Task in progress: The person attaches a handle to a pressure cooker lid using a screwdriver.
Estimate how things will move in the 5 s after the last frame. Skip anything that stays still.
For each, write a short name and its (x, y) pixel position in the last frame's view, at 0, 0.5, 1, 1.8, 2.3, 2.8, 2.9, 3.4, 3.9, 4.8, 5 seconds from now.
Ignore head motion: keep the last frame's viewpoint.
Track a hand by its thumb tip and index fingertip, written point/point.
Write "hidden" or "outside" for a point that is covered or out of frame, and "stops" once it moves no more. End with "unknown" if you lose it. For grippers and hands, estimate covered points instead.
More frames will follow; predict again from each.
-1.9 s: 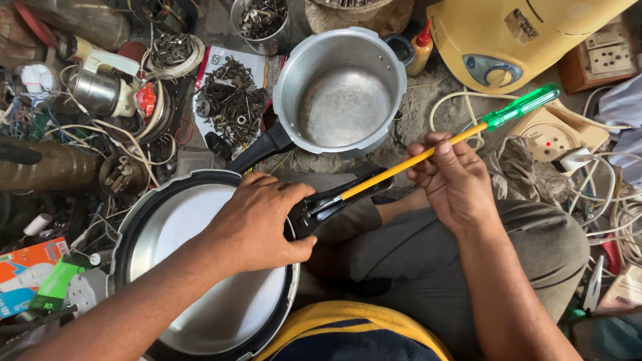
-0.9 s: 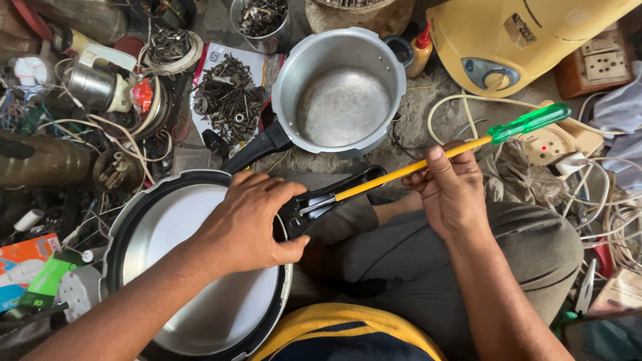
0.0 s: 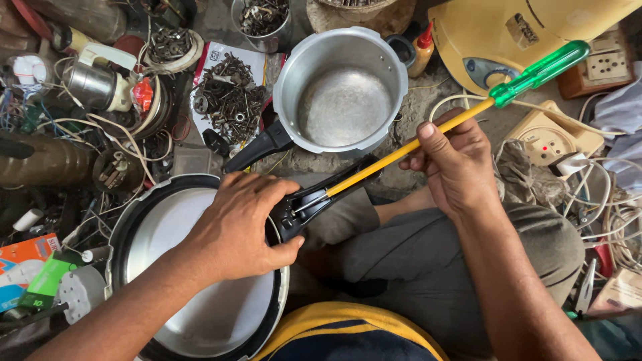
pressure cooker lid with black handle: (199, 270) (200, 269) (202, 270) (195, 262) (198, 263) (210, 271) (213, 268) (215, 265) (221, 266) stops
long yellow screwdriver with green handle: (441, 129) (447, 121) (452, 126) (559, 143) (525, 183) (631, 190) (641, 201) (575, 185) (522, 156) stops
left hand: (298, 241)/(294, 188) (297, 242)/(292, 186) (300, 246)/(293, 188) (304, 244)/(304, 188) (308, 254)/(302, 194) (320, 255)/(312, 198) (321, 258)/(314, 201) (322, 258)/(315, 201) (329, 253)/(322, 200) stops
right hand: (428, 128)/(435, 128) (440, 127)/(430, 119) (440, 127)/(435, 127) (527, 144)/(521, 126) (556, 184)/(539, 175) outside/(630, 160) outside outside outside outside outside

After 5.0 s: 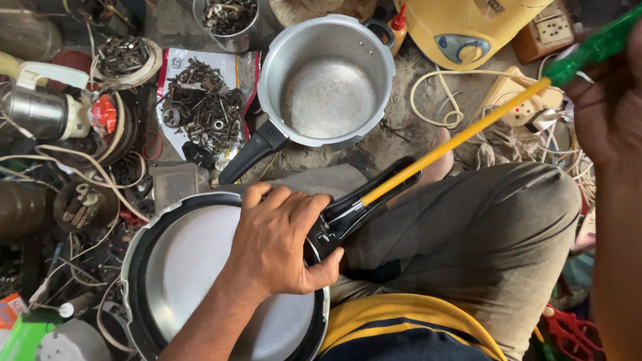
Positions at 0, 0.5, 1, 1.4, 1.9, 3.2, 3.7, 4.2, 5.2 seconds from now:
pressure cooker lid with black handle: (227, 287) (232, 286) (224, 272) (192, 263) (188, 241) (177, 251) (161, 238) (147, 240) (116, 183)
long yellow screwdriver with green handle: (490, 120) (504, 125) (445, 141) (384, 138) (386, 148) (393, 139) (400, 170) (393, 171) (390, 188)
left hand: (340, 252)/(322, 200) (347, 251)/(329, 201) (345, 224)/(323, 192) (312, 213)/(296, 177) (311, 210)/(298, 171) (297, 208)/(284, 175) (291, 227)/(289, 186) (292, 227)/(235, 191) (242, 212)/(235, 153)
right hand: (639, 51)/(604, 58) outside/(625, 40) (541, 93)/(544, 73) (470, 91)/(470, 79) (462, 110)/(464, 100) (483, 93)/(476, 81) (460, 150)/(459, 142) (446, 171)/(444, 148) (442, 209)/(433, 192)

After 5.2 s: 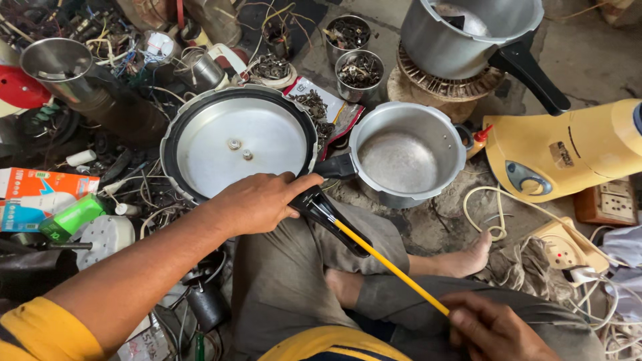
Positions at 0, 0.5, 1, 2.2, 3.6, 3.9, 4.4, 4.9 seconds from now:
long yellow screwdriver with green handle: (409, 282) (410, 281) (414, 295) (419, 290) (403, 268) (405, 274) (405, 282) (387, 264)
left hand: (296, 217)/(318, 176) (294, 219)/(314, 171) (295, 226)/(306, 172) (295, 226)/(308, 172) (303, 230)/(288, 183) (301, 225)/(291, 184) (289, 226)/(292, 186) (286, 224)/(291, 186)
right hand: (450, 325)/(447, 307) (458, 338)/(454, 310) (467, 349)/(459, 318) (477, 343)/(468, 321) (441, 311)/(447, 301) (409, 292)/(413, 265) (328, 245)/(336, 215) (336, 233)/(340, 211)

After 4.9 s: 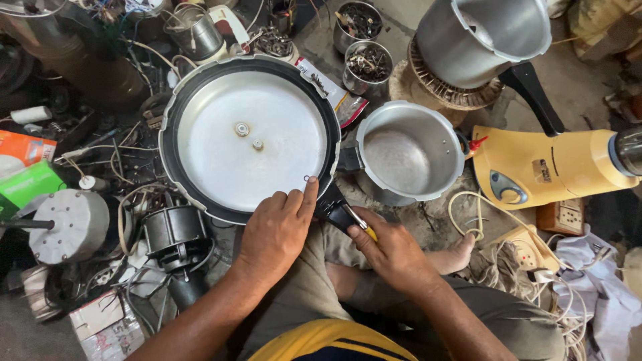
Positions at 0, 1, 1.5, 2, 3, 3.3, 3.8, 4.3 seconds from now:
pressure cooker lid with black handle: (250, 140) (266, 148) (269, 149) (270, 154) (268, 156) (268, 156) (272, 159) (270, 164)
long yellow screwdriver with green handle: (401, 263) (479, 293) (469, 292) (489, 281) (468, 278) (464, 283) (478, 292) (491, 287)
left hand: (300, 217)/(311, 178) (298, 212)/(318, 172) (300, 213)/(315, 170) (324, 220)/(329, 170) (321, 223)/(342, 177) (319, 223)/(342, 177) (320, 222)/(341, 172) (322, 228)/(340, 177)
right hand: (353, 230)/(353, 207) (418, 266)/(410, 242) (411, 263)/(405, 242) (413, 267)/(410, 235) (405, 254)/(406, 241) (407, 257)/(410, 244) (414, 274)/(414, 251) (418, 258)/(422, 244)

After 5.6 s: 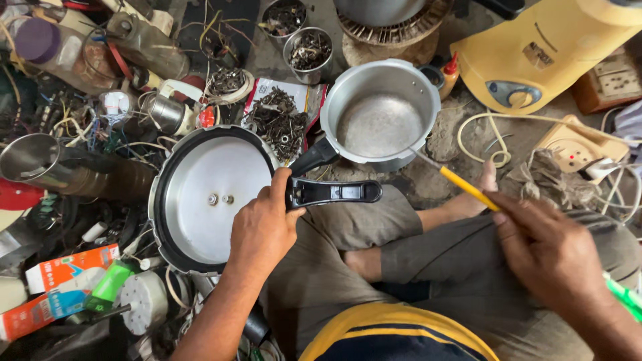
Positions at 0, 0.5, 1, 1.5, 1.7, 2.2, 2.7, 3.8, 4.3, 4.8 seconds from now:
long yellow screwdriver with green handle: (537, 234) (466, 199) (455, 203) (456, 205) (458, 204) (463, 203) (553, 239) (461, 220) (470, 198) (441, 201)
left hand: (301, 211)/(282, 169) (298, 214)/(284, 169) (298, 215)/(285, 171) (298, 217)/(286, 172) (298, 217)/(286, 171) (297, 218)/(286, 171) (294, 219)/(262, 158) (295, 221)/(263, 163) (280, 211)/(263, 159) (282, 209)/(271, 168)
right hand: (490, 221)/(480, 195) (408, 212)/(394, 197) (396, 206)/(388, 193) (390, 210)/(390, 197) (391, 214)/(392, 199) (390, 235)/(396, 204) (479, 167)/(473, 156) (563, 263)/(541, 236) (589, 231)/(577, 198) (549, 226)/(529, 191)

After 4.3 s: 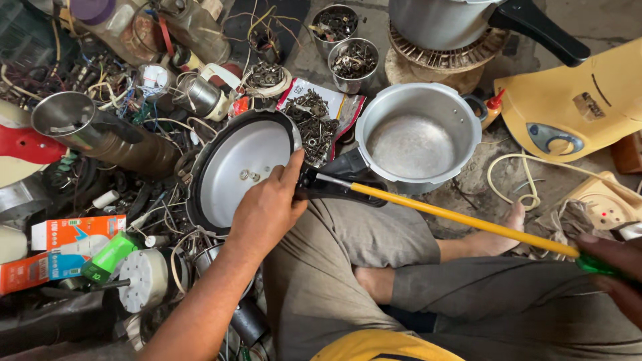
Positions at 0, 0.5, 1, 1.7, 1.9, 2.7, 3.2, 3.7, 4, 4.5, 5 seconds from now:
long yellow screwdriver with green handle: (481, 225) (459, 218) (462, 221) (461, 219) (461, 220) (454, 227) (454, 235) (459, 233) (457, 242) (447, 240) (464, 252)
left hand: (302, 202)/(296, 149) (305, 200)/(302, 158) (315, 206)/(274, 138) (325, 205)/(312, 159) (323, 205)/(310, 159) (321, 208)/(311, 161) (319, 210)/(311, 164) (319, 213)/(293, 152) (313, 212)/(291, 153) (311, 220)/(311, 168) (308, 217)/(309, 170)
right hand: (596, 275)/(589, 241) (564, 258)/(549, 220) (566, 256)/(551, 219) (560, 256)/(544, 219) (559, 257)/(541, 219) (546, 261)/(542, 240) (539, 266)/(539, 258) (557, 283)/(521, 243) (539, 267)/(519, 245) (547, 291)/(511, 257) (547, 294)/(516, 260)

